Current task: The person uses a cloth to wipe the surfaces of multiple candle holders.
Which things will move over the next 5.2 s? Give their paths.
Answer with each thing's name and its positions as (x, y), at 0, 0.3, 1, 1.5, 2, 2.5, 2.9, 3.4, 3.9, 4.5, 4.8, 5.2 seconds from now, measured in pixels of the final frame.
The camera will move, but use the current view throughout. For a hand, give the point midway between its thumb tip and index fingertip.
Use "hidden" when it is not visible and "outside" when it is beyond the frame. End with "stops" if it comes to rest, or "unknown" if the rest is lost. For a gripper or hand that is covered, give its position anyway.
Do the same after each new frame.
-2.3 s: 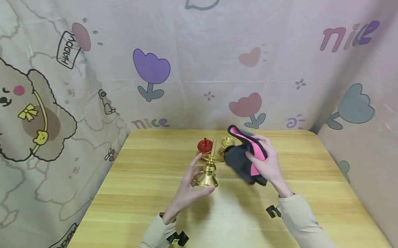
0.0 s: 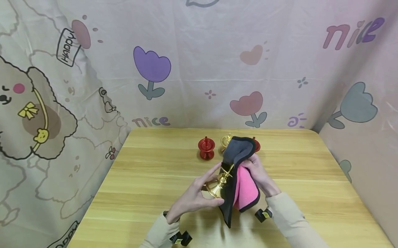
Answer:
large gold candle holder: (221, 180) (220, 178) (218, 174) (218, 174) (222, 170) (222, 171) (221, 168) (222, 168) (223, 171) stops
gray and pink cloth: hidden (237, 176) (235, 170) (235, 170) (238, 165) (238, 166) stops
left hand: (219, 184) (216, 181) (212, 177) (210, 174) (217, 176) (213, 173) stops

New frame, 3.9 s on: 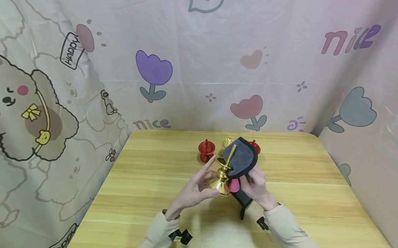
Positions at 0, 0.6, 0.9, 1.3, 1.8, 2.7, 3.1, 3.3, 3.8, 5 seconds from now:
large gold candle holder: (223, 174) (222, 175) (223, 173) (224, 175) (221, 175) (224, 172) (223, 174) (222, 172) (218, 167) (225, 170)
gray and pink cloth: (240, 170) (240, 170) (240, 170) (240, 171) (239, 172) (240, 170) (239, 172) (240, 172) (241, 179) (238, 183)

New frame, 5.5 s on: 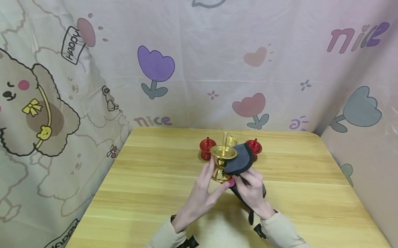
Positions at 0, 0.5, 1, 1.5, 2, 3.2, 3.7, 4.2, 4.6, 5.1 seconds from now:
gray and pink cloth: (240, 174) (238, 178) (238, 178) (239, 182) (238, 179) (236, 181) (238, 178) (237, 183) (238, 177) (238, 177)

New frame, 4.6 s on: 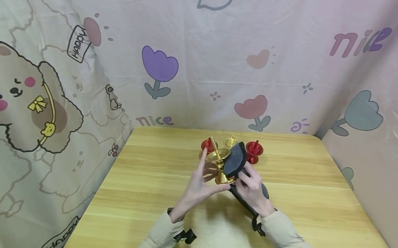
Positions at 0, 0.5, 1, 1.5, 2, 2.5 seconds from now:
large gold candle holder: (220, 164) (220, 164) (221, 165) (219, 167) (213, 164) (184, 153)
gray and pink cloth: (239, 178) (239, 178) (238, 179) (236, 185) (238, 183) (276, 178)
left hand: (214, 167) (215, 166) (214, 166) (214, 168) (207, 165) (182, 157)
right hand: (233, 176) (234, 177) (232, 176) (227, 177) (229, 174) (270, 157)

